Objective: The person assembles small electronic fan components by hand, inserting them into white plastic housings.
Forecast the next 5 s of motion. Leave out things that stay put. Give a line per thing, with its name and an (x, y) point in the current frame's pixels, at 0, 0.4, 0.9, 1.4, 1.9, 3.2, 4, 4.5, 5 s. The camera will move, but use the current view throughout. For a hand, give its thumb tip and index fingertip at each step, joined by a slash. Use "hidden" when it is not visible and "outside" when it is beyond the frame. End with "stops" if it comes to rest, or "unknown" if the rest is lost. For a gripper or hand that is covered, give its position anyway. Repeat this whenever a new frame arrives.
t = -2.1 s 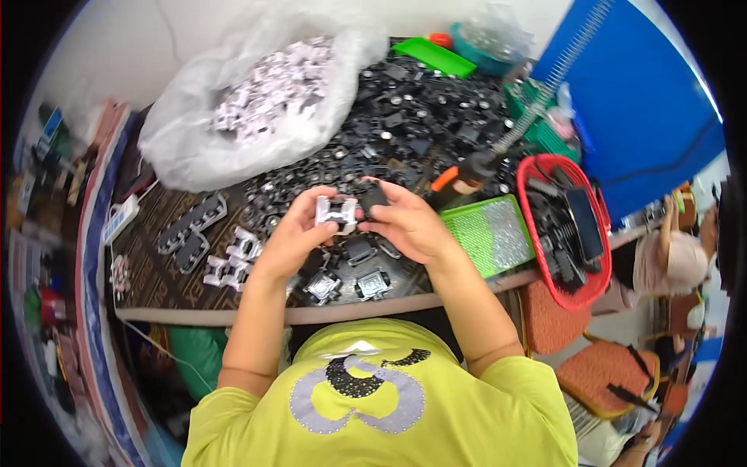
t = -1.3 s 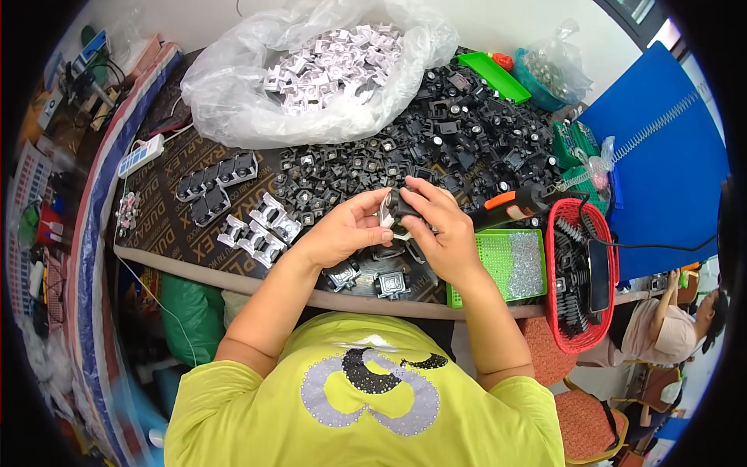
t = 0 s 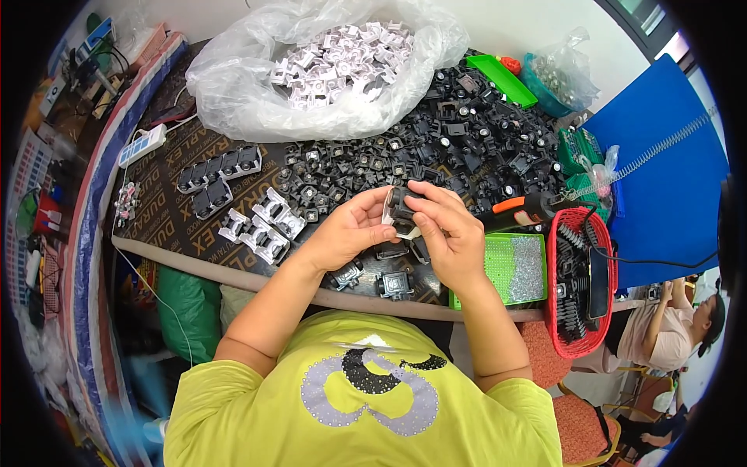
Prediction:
white plastic housing: (392, 217) (391, 218) (387, 213) (393, 218) (394, 230) (373, 214) (369, 214) (376, 221) (378, 224)
black plastic component: (402, 210) (401, 210) (424, 184) (408, 188) (396, 206) (389, 202) (386, 199) (392, 218) (394, 218)
left hand: (391, 228)/(398, 190) (392, 230)/(398, 191) (399, 239)/(390, 185) (387, 224)/(392, 184) (403, 253)/(396, 195) (392, 225)/(373, 185) (394, 224)/(369, 183) (395, 249)/(391, 194) (395, 250)/(392, 203)

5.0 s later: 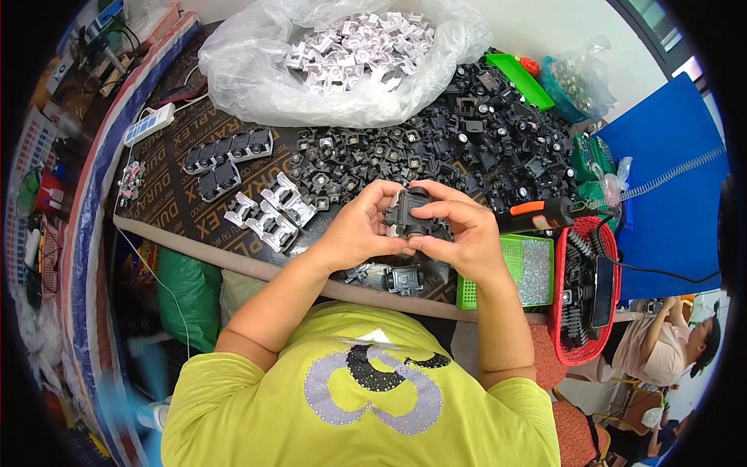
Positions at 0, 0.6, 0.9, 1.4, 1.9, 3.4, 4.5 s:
white plastic housing: (392, 217) (388, 217) (395, 235) (386, 227) (389, 198) (360, 181) (317, 187)
black plastic component: (410, 212) (408, 214) (404, 219) (401, 218) (411, 193) (380, 184) (321, 198)
left hand: (408, 245)/(408, 196) (404, 245)/(404, 194) (387, 225)/(415, 204) (394, 253)/(419, 207) (412, 225)/(392, 172) (386, 201)/(355, 160) (319, 198)/(321, 168)
right hand: (415, 246)/(417, 212) (411, 249)/(411, 215) (428, 239)/(416, 208) (418, 232)/(404, 206) (411, 201)/(422, 183) (371, 216)/(391, 186) (330, 210)/(340, 188)

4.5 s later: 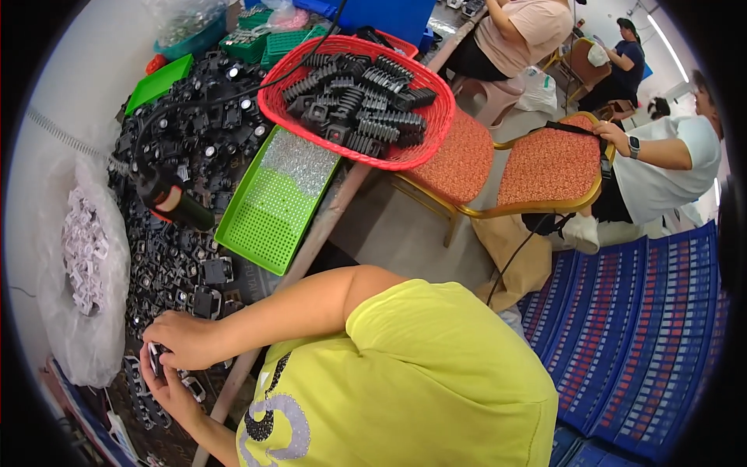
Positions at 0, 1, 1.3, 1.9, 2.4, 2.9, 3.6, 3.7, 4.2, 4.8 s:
black plastic component: (159, 358) (206, 372) (203, 368) (198, 360) stops
white plastic housing: (178, 400) (178, 400) (178, 400) hidden hidden hidden (195, 374) (193, 375) (185, 375) (180, 389)
black plastic component: hidden hidden hidden hidden hidden hidden (149, 315) (151, 323) (166, 324) (175, 351)
white plastic housing: (170, 406) (170, 406) (170, 406) hidden hidden hidden hidden hidden (193, 386) (190, 393)
left hand: (162, 357)/(146, 341) (211, 370)/(197, 368) (235, 366)/(209, 359) (215, 391)/(192, 385) (212, 379)/(203, 381) (207, 377)/(189, 374) (207, 378)/(179, 375) (206, 376)/(178, 373) (217, 381)/(181, 375) (213, 386)/(179, 374)
right hand: (167, 357)/(155, 341) (201, 331)/(188, 345) (206, 320)/(190, 337) (184, 192)/(187, 172) (179, 189)/(178, 175) (176, 192)/(174, 181) (142, 324)/(143, 317) (149, 330)/(144, 320) (164, 324)/(157, 315) (172, 350)/(166, 346)

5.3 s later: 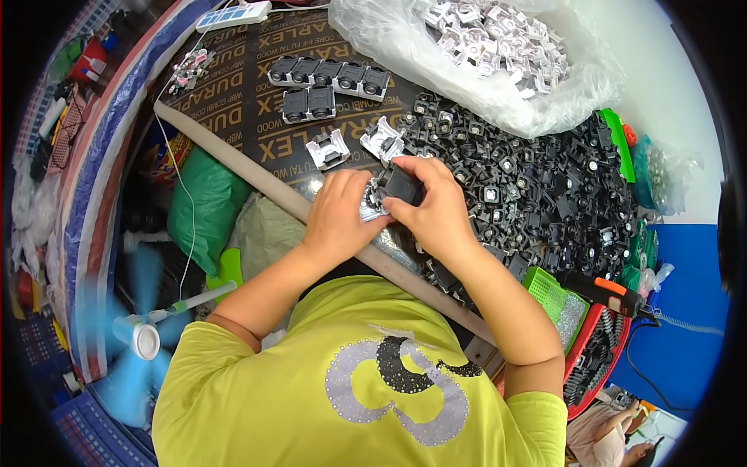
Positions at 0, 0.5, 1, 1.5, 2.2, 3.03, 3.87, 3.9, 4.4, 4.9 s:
white plastic housing: (372, 202) (376, 204) (374, 211) (390, 211) (416, 210) (419, 216) (422, 223) (420, 227) (422, 231) (415, 227)
black plastic component: (402, 187) (392, 193) (395, 193) (400, 193) (439, 208) (443, 220) (463, 222) (456, 225) (447, 223) (443, 221)
left hand: (385, 215)/(370, 177) (385, 215)/(372, 180) (380, 220)/(370, 180) (384, 224)/(391, 165) (422, 245)/(429, 184) (426, 256)/(436, 191) (421, 181)/(449, 204) (424, 179)/(453, 212) (448, 176)/(459, 239) (448, 187)/(478, 211)
right hand: (391, 204)/(399, 163) (386, 210)/(401, 174) (398, 206)/(404, 176) (406, 209)/(399, 173) (440, 233)/(453, 204) (444, 245)/(458, 216) (475, 236)/(477, 204) (471, 242)/(465, 211) (460, 245)/(452, 213) (453, 243)/(450, 210)

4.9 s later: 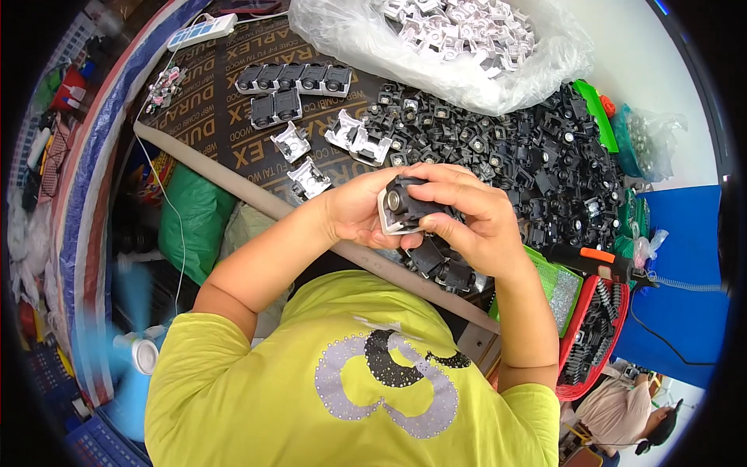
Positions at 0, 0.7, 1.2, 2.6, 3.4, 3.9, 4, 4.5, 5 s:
white plastic housing: (388, 215) (400, 188) (402, 187) (416, 209) (364, 183) (360, 199) (361, 202) (360, 201) hidden
black plastic component: (407, 203) (427, 183) (436, 177) (425, 185) (390, 184) (375, 192) (374, 194) stops
left hand: (416, 172)/(450, 193) (416, 218)/(421, 157) (410, 214)/(421, 165) (411, 203)/(420, 165) (376, 208)/(377, 159) (378, 217)/(363, 178) (379, 217)/(362, 181) (374, 215)/(361, 179) (370, 216)/(356, 180)
right hand: (421, 224)/(412, 191) (423, 209)/(424, 171) (430, 205)/(440, 172) (440, 203)/(434, 179) (402, 215)/(391, 179) (371, 171)/(383, 158) (373, 170)/(385, 163) (396, 192)/(363, 173) (390, 209)/(371, 173)

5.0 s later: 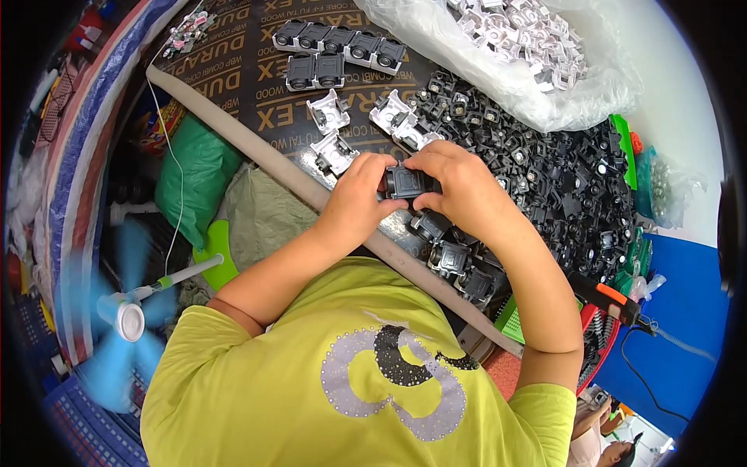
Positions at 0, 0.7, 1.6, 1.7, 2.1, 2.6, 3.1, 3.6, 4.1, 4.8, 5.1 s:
black plastic component: hidden hidden hidden hidden (558, 147) (454, 135) (439, 128) (417, 137) stops
left hand: (398, 206)/(392, 166) (399, 206)/(393, 167) (374, 130)/(407, 99) (375, 121)/(411, 92) (392, 150)/(413, 121) (416, 156)/(450, 103) (395, 152)/(430, 93) (389, 154)/(420, 110) (391, 152)/(412, 115) (393, 155)/(414, 115) (397, 153)/(415, 110)
right hand: (424, 205)/(413, 163) (420, 204)/(408, 165) (572, 173)/(573, 171) (569, 179)/(566, 176) (561, 152)/(561, 145) (465, 132)/(448, 117) (438, 149)/(447, 114) (421, 155)/(423, 121) (425, 154)/(424, 120) (428, 155)/(421, 115) (429, 155)/(429, 113)

